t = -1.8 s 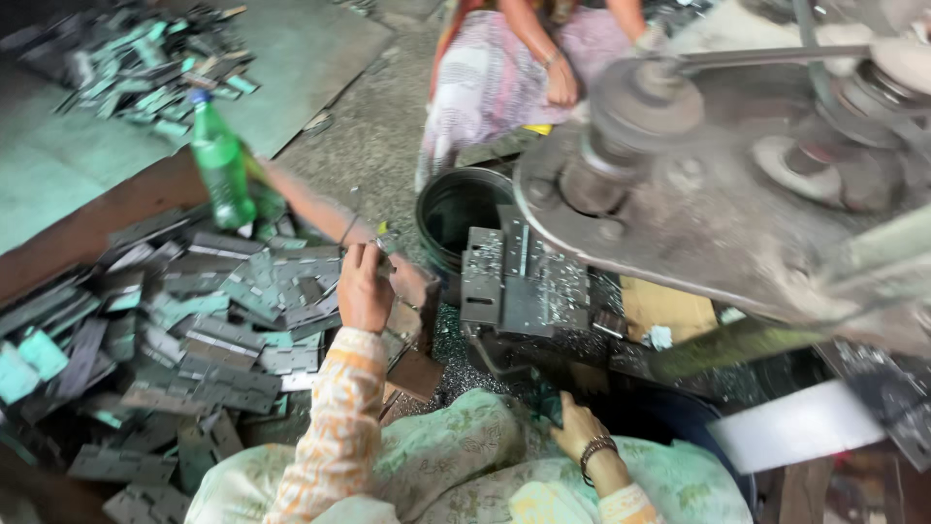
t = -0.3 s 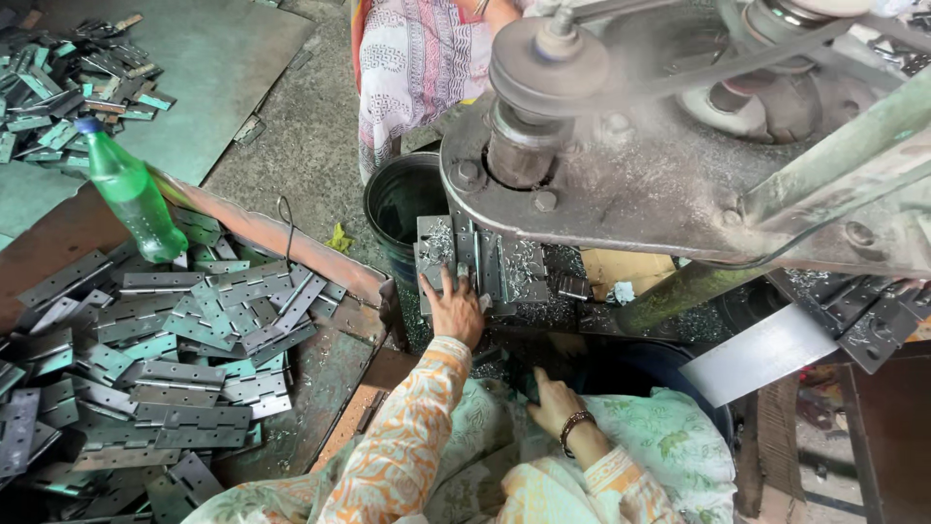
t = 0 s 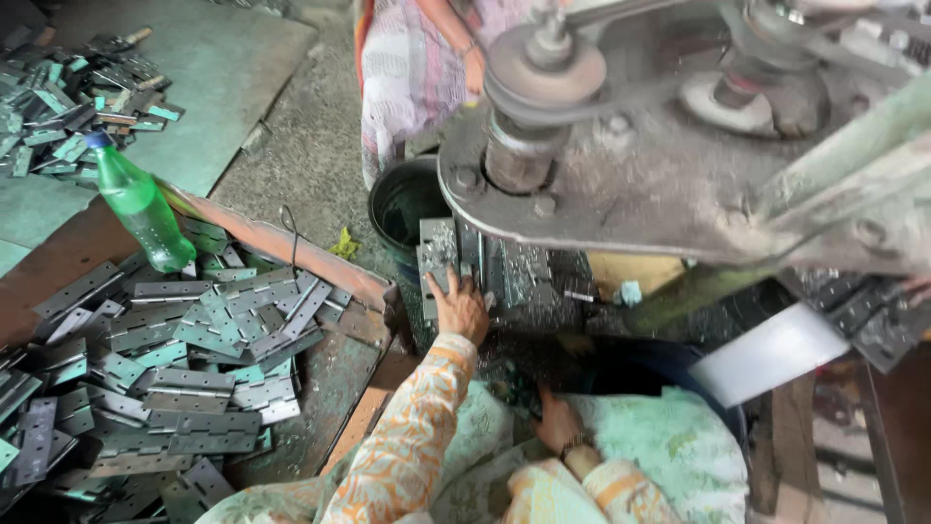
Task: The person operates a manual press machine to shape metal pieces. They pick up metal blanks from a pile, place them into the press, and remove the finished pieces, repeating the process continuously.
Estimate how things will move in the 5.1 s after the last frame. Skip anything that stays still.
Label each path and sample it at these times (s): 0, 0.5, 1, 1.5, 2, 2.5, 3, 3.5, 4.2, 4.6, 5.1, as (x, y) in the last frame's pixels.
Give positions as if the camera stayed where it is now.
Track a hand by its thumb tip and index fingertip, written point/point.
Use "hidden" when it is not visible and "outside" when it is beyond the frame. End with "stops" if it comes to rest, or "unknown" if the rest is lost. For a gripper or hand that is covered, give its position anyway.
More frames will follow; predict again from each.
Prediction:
steel butt hinge: (482, 265) (477, 268) (479, 263) (517, 249) (491, 234) (477, 245) (478, 244) (479, 275) (506, 303) (486, 303) (482, 283)
bent metal lever with green cloth-wrapped handle: (522, 393) (523, 395) (521, 396) (523, 393) (525, 391) (527, 388) (517, 397) (526, 387) (529, 373) (524, 372) (518, 371)
left hand: (476, 304)/(471, 290) (475, 311)/(469, 299) (473, 304)/(472, 290) (509, 297)/(510, 282) (486, 281)/(483, 264) (472, 266)/(468, 253) (473, 260)/(467, 246) (476, 318)/(469, 292) (463, 318)/(470, 305) (445, 305)/(440, 279) (477, 326)/(472, 308)
right hand: (530, 424)/(539, 385) (530, 417)/(538, 375) (527, 418)/(537, 382) (487, 389)/(489, 349) (513, 405)/(518, 362) (535, 408)/(544, 375) (523, 421)/(532, 381) (533, 410)/(541, 371) (531, 338)/(534, 324) (518, 333)/(517, 320) (522, 393)/(529, 350)

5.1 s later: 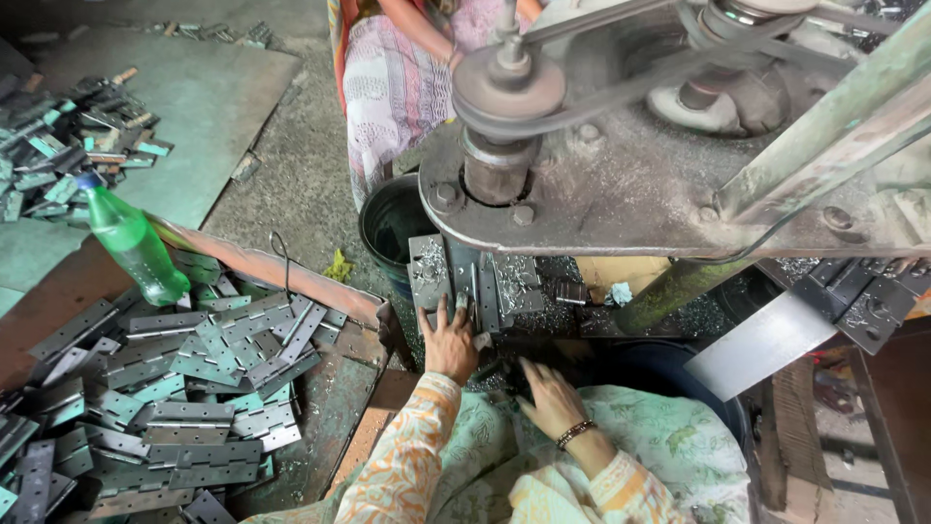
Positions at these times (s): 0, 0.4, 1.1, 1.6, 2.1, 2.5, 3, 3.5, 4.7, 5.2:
steel butt hinge: (476, 295) (476, 285) (473, 284) (475, 275) (470, 262) (471, 243) stops
bent metal lever with green cloth-wrapped handle: (516, 380) (521, 392) (523, 404) (524, 409) (525, 402) (527, 400) (534, 387) (541, 389) (536, 385) (529, 387)
left hand: (473, 338)/(467, 321) (474, 332)/(471, 312) (475, 317)/(465, 303) (465, 297)/(464, 279) (462, 280)/(458, 273) (471, 293)/(465, 275) (323, 370)/(294, 367) (295, 373)/(258, 373) (366, 364)/(346, 355) (320, 374)/(293, 364)
right hand: (523, 401)/(526, 358) (525, 423)/(536, 384) (534, 425)/(540, 384) (526, 426)/(538, 387) (534, 426)/(541, 386) (538, 419)/(545, 379) (546, 407)/(552, 367) (550, 410)/(552, 363) (550, 409)/(555, 368) (544, 412)/(546, 373)

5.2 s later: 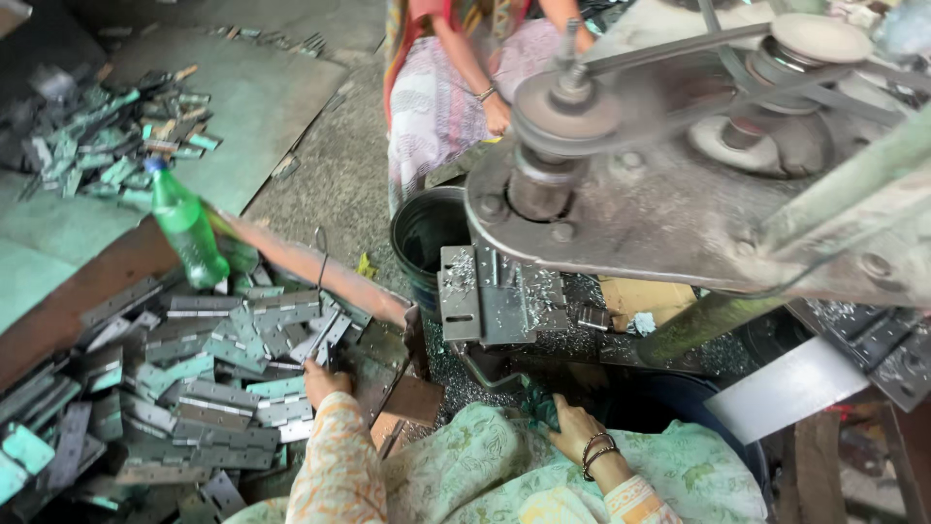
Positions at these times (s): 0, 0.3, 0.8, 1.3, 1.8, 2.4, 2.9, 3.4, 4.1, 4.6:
steel butt hinge: (323, 342) (341, 344) (500, 302) (503, 304) (502, 300) (502, 303) (496, 296) (493, 291) (496, 285) (495, 279)
left hand: (336, 371)/(312, 358) (353, 352)/(326, 341) (509, 378)/(513, 336) (507, 365)/(510, 338) (504, 363)/(511, 347) (497, 350)/(508, 333) (488, 339)/(485, 318) (486, 326)/(482, 315) (483, 308)/(484, 293) (484, 286)/(483, 275)
right hand: (553, 434)/(557, 394) (550, 435)/(557, 399) (553, 435)/(560, 397) (553, 436)/(562, 394) (553, 435)/(561, 389) (538, 443)/(552, 410) (546, 441)/(553, 402) (544, 442)/(554, 401) (537, 445)/(550, 408) (541, 450)/(551, 411)

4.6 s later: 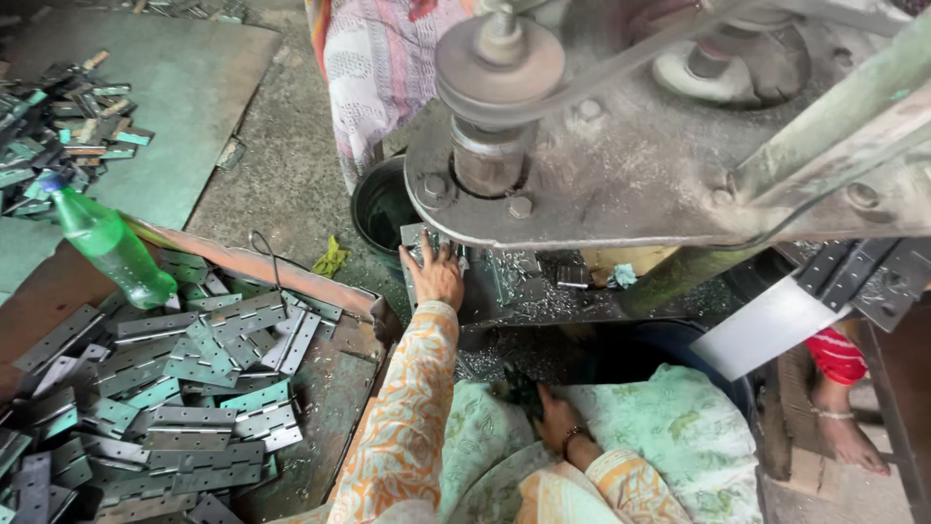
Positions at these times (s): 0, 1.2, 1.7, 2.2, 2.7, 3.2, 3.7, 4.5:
steel butt hinge: (463, 259) (497, 330) (494, 308) (471, 294) (471, 295) (469, 287) (467, 287) (460, 275)
bent metal lever with green cloth-wrapped handle: (524, 392) (536, 362) (525, 368) (514, 375) (522, 395) (519, 392) (525, 398) (518, 401)
left hand: (452, 268)/(450, 255) (448, 334)/(442, 322) (431, 318)/(426, 288) (477, 340)/(463, 322) (467, 338)/(461, 320) (468, 331)/(461, 318) (473, 335)/(460, 319) (464, 319)/(457, 314)
right hand: (530, 422)/(535, 382) (527, 366)/(534, 346) (525, 327)/(525, 318) (524, 399)/(525, 355) (536, 422)/(542, 383) (531, 426)/(538, 390) (537, 420)/(542, 384) (526, 418)/(532, 378)

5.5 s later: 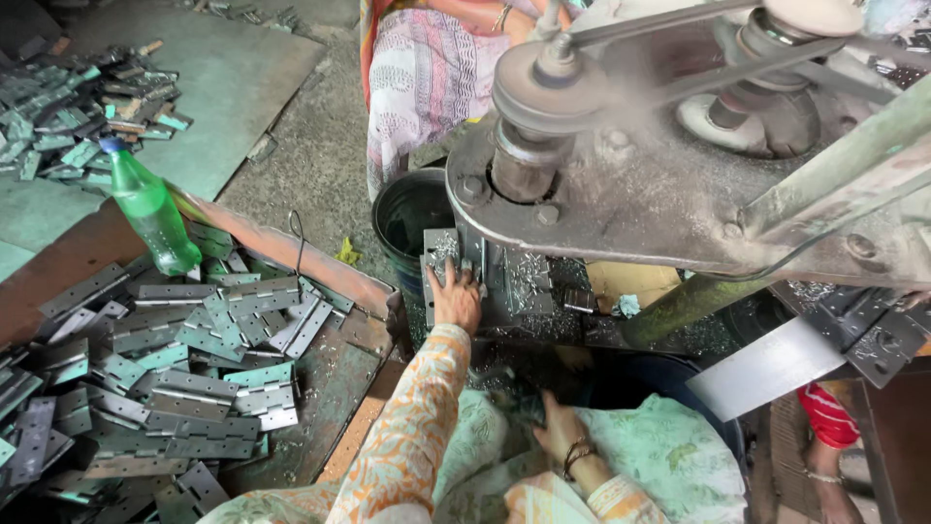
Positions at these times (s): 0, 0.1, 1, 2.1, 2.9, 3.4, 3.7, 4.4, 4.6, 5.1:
steel butt hinge: hidden hidden hidden hidden (482, 306) (484, 278) (482, 285) (478, 270) stops
left hand: (473, 296)/(473, 286) (471, 291)/(470, 281) (333, 333)/(314, 311) (329, 368)/(341, 357) (479, 362)/(488, 339) (476, 334)/(488, 307) (476, 337)/(485, 312) (483, 310)/(474, 301) (477, 314)/(476, 292) (470, 300)/(473, 279)
right hand: (535, 428)/(546, 392) (534, 427)/(545, 392) (550, 412)/(558, 375) (551, 419)/(559, 384) (537, 419)/(547, 381) (538, 420)/(546, 380) (526, 430)/(539, 392) (529, 427)/(543, 388) (529, 424)/(542, 389) (528, 431)/(540, 396)

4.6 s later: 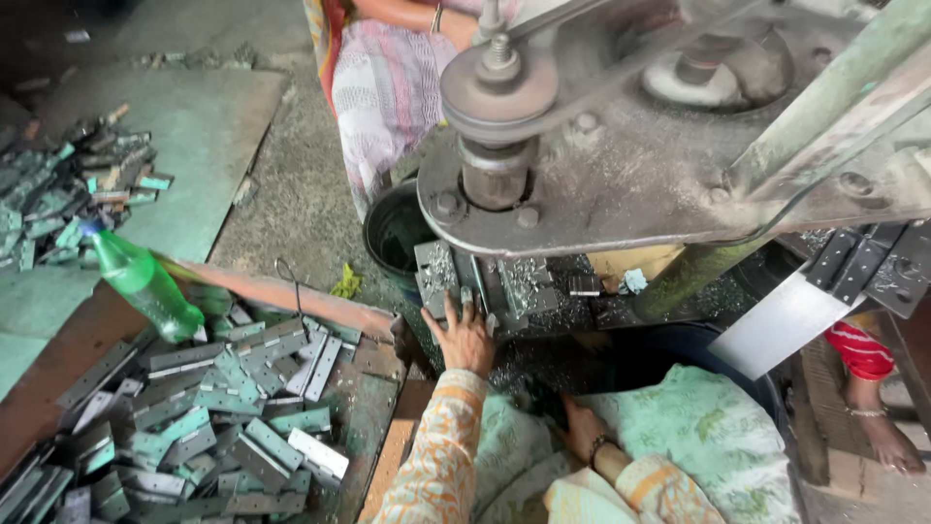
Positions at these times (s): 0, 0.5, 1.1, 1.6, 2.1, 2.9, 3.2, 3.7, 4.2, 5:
steel butt hinge: (477, 282) (478, 284) (469, 273) (475, 267) (488, 310) (519, 301) (499, 306) (497, 306) (486, 292) (487, 300)
bent metal lever with green cloth-wrapped handle: (545, 402) (542, 406) (545, 399) (547, 399) (557, 397) (555, 380) (553, 385) (549, 393) (550, 395) (550, 405)
left hand: (479, 325)/(474, 304) (470, 313)/(469, 291) (461, 287)/(461, 269) (465, 280)/(464, 260) (492, 361)/(482, 333) (459, 324)/(455, 299) (499, 349)/(486, 320) (502, 343)/(486, 317) (493, 343)/(481, 324) (489, 343)/(481, 323)
right hand: (551, 424)/(558, 387) (552, 432)/(557, 394) (556, 422)/(559, 386) (556, 421)/(559, 383) (565, 421)/(569, 390) (553, 328)/(560, 315) (526, 349)/(515, 335) (570, 423)/(567, 375) (563, 429)/(566, 391) (562, 425)/(564, 392)

